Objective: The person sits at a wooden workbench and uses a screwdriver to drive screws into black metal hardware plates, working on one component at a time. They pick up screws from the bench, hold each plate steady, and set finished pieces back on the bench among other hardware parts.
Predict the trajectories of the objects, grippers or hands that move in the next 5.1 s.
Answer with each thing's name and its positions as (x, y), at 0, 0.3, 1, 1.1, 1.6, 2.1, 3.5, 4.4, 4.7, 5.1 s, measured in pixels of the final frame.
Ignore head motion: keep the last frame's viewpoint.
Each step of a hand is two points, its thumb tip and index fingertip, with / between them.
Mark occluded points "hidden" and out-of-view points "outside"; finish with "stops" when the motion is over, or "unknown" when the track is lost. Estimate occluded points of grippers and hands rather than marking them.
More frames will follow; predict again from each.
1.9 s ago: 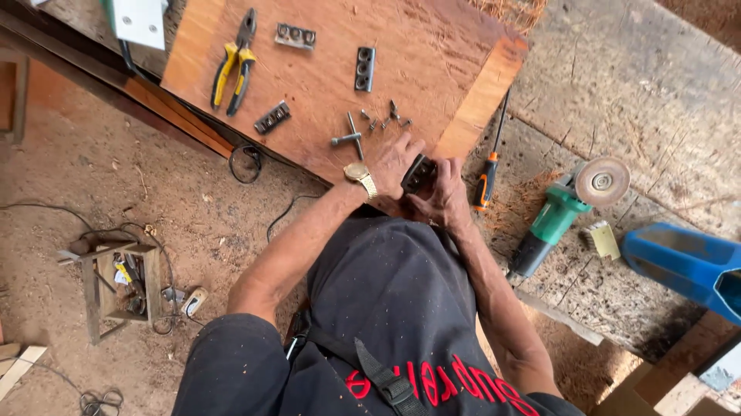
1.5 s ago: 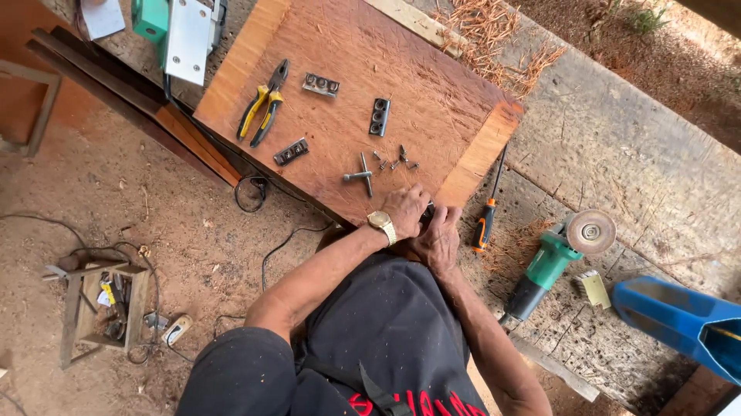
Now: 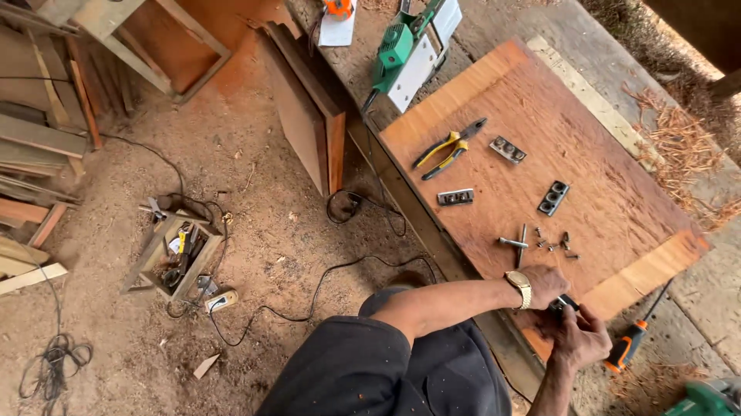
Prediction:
slotted metal blade plate: (560, 307) (562, 311) (570, 306) (570, 305) (573, 314) (584, 315) (559, 306) (556, 310) (557, 314) (569, 307)
black plastic blade-setting base: (567, 302) (569, 306) (577, 300) (577, 299) (582, 308) (590, 309) (562, 298) (562, 303) (563, 307) (576, 300)
left hand: (549, 294)/(554, 289) (551, 303)/(557, 299) (530, 303)/(553, 273) (535, 306)/(557, 279) (551, 305)/(564, 295) (551, 323)/(569, 296) (552, 304)/(558, 297) (553, 306)/(555, 297) (550, 305)/(557, 299) (557, 324)/(573, 297)
right hand: (573, 304)/(584, 304) (573, 310)/(581, 310) (593, 317)/(610, 314) (590, 318)/(605, 313) (591, 322)/(606, 317) (595, 364)/(613, 365) (532, 311)/(580, 316) (533, 314)/(585, 320) (531, 310)/(582, 324) (621, 347)/(646, 359)

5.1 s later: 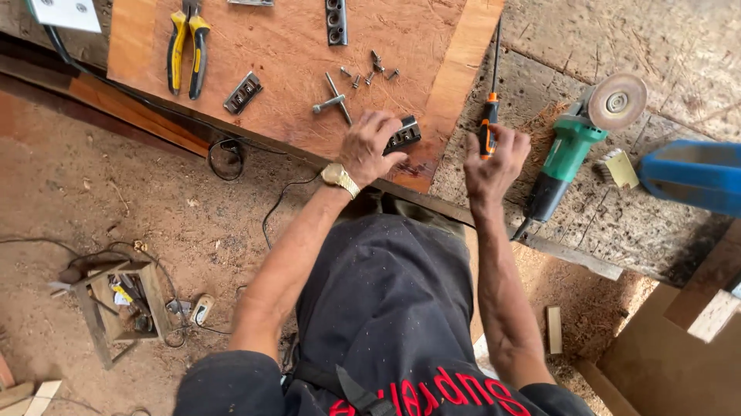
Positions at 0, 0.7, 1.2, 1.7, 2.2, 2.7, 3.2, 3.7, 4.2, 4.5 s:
left hand: (405, 160)/(399, 125) (374, 150)/(381, 104) (380, 149)/(387, 117) (381, 148)/(388, 120) (383, 147)/(389, 118) (399, 152)/(399, 116) (398, 149)/(397, 116) (402, 153)/(404, 120) (404, 148)/(401, 135) (384, 126)/(376, 115)
right hand: (467, 136)/(489, 131) (414, 135)/(419, 119) (417, 135)/(423, 121) (415, 135)/(421, 120) (414, 134)/(421, 120) (418, 134)/(425, 122) (417, 133)/(425, 122) (416, 137)/(425, 127) (423, 136)/(434, 117) (420, 134)/(431, 117)

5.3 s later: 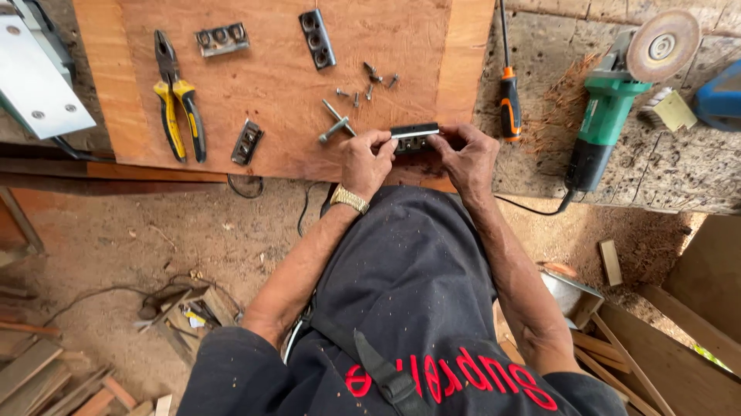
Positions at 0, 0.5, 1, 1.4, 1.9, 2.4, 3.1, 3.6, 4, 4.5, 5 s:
orange and black screwdriver: (508, 87) (508, 87) (508, 87) (508, 87) (486, 98) (477, 227) (437, 231) (439, 177) (431, 160) (437, 162) (450, 163)
slotted metal blade plate: (413, 140) (414, 141) (420, 146) (415, 144) (398, 150) (398, 141) (402, 138) (411, 135) (413, 131) stops
black plastic blade-setting base: (413, 129) (414, 130) (422, 135) (417, 135) (399, 141) (401, 131) (403, 128) (414, 125) (414, 122) stops
left hand: (394, 140)/(391, 137) (394, 139)/(390, 139) (417, 165)/(415, 136) (421, 162)/(411, 150) (407, 158)/(388, 160) (407, 153)/(391, 150) (401, 152)/(390, 147) (410, 153)/(401, 143) stops
right hand: (432, 134)/(439, 125) (432, 138)/(440, 134) (429, 141)/(433, 127) (425, 138)/(428, 125) (470, 122)/(501, 103) (486, 236)/(487, 228) (433, 250)/(438, 230) (445, 201)/(431, 175) (437, 175)/(434, 161) (444, 176)/(421, 152) (443, 183)/(428, 158)

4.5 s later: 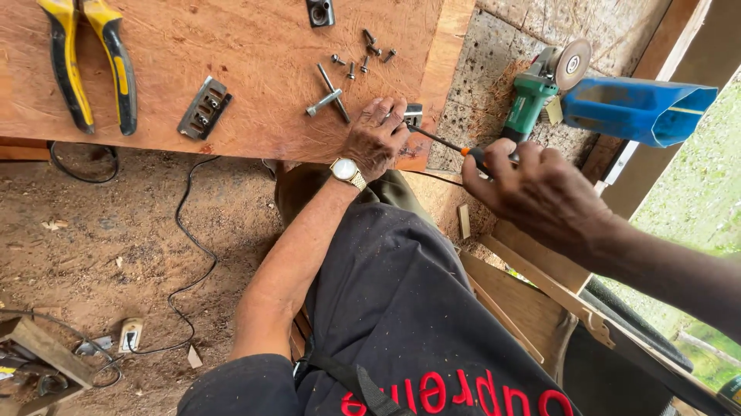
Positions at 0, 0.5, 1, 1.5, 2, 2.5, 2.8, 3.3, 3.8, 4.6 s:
orange and black screwdriver: (476, 156) (480, 158) (477, 163) (480, 161) (527, 186) (452, 216) (452, 213) (464, 208) (437, 149) (467, 160)
slotted metal blade plate: (411, 118) (414, 118) (410, 121) (409, 125) (401, 123) (397, 132) (398, 134) (404, 132) stops
black plastic blade-setting base: (413, 109) (416, 109) (412, 110) (410, 115) (404, 112) (399, 120) (401, 123) (406, 122) stops
left hand: (401, 136)/(396, 133) (402, 139)/(397, 135) (401, 139)/(400, 129) (398, 142)/(396, 129) (394, 138)/(394, 127) (390, 145)/(379, 142) (389, 144)/(380, 144) (396, 147)/(383, 143) stops
right hand: (502, 170)/(480, 148) (492, 177)/(475, 152) (501, 188)/(468, 157) (493, 196)/(474, 161) (525, 219)/(520, 196) (453, 234)/(457, 210) (453, 232)/(456, 208) (468, 222)/(470, 201) (490, 153)/(474, 137) (492, 172)/(475, 153)

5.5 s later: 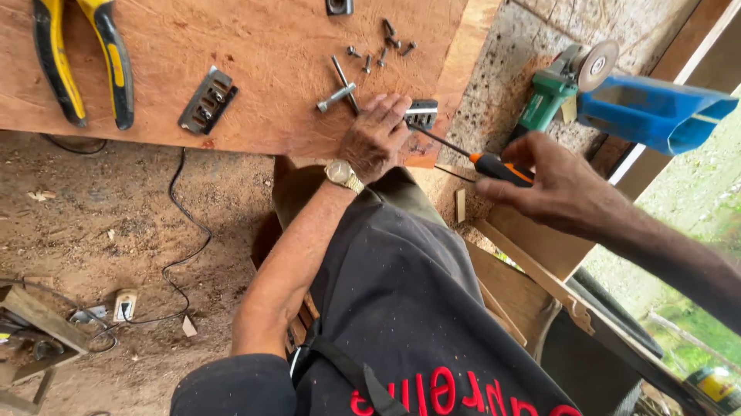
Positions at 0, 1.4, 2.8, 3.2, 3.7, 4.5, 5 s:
orange and black screwdriver: (487, 164) (534, 186) (493, 123) (492, 124) (493, 110) (478, 106) (488, 89)
slotted metal blade plate: (420, 117) (410, 113) (398, 105) hidden hidden hidden hidden
black plastic blade-setting base: (423, 105) (410, 100) (404, 107) (406, 105) (409, 103) (380, 85) (420, 110)
left hand: (403, 135)/(396, 132) (397, 126)/(389, 124) (400, 129)/(396, 102) (395, 147)/(404, 100) (409, 126)/(406, 87) (385, 116)/(376, 86) (387, 147)/(401, 73)
right hand: (494, 188)/(514, 158) (551, 217)/(530, 190) (483, 128)/(481, 129) (482, 129)/(479, 134) (482, 113)/(482, 115) (465, 113)/(463, 105) (477, 92)/(484, 95)

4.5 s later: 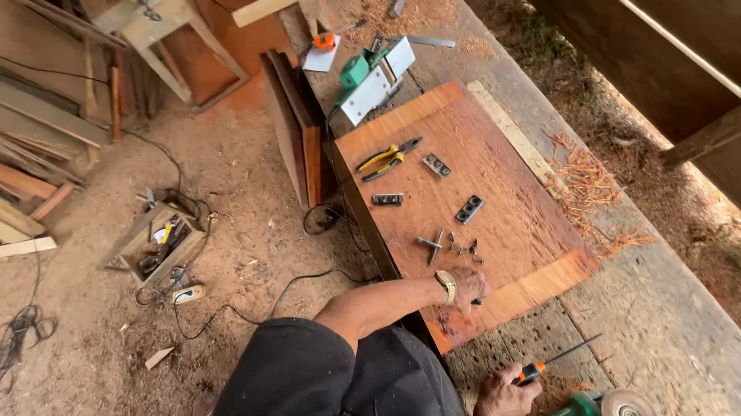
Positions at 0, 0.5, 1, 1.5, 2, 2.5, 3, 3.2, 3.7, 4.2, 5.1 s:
orange and black screwdriver: (531, 371) (548, 372) (534, 361) (511, 348) (509, 357) stops
slotted metal blade plate: (387, 199) (387, 199) (387, 199) (387, 199) (387, 199) (387, 199) (399, 195) (391, 191) (414, 209) (447, 286) (450, 299)
black plastic blade-setting base: (476, 300) (485, 301) (471, 296) (458, 292) (445, 234) (434, 214) (461, 292) (468, 313) (465, 294) (466, 291) (459, 291)
left hand: (463, 314)/(473, 294) (449, 288)/(489, 267) (446, 272)/(487, 262) (439, 282)/(472, 282) (432, 213)/(442, 186) (417, 191)/(449, 168) (392, 202)/(392, 190) (390, 193)/(382, 187) (408, 209)/(411, 209) (439, 282)/(445, 284) (437, 302)/(459, 275)
right hand: (517, 362)/(521, 365) (538, 367)/(543, 378) (521, 354)/(531, 356) (494, 347)/(515, 361) (437, 298)/(488, 284) (422, 211)/(457, 199) (469, 291)/(473, 293) (475, 316)/(482, 315) (458, 303)/(462, 297) (458, 300)/(478, 302) (459, 310)/(464, 313)

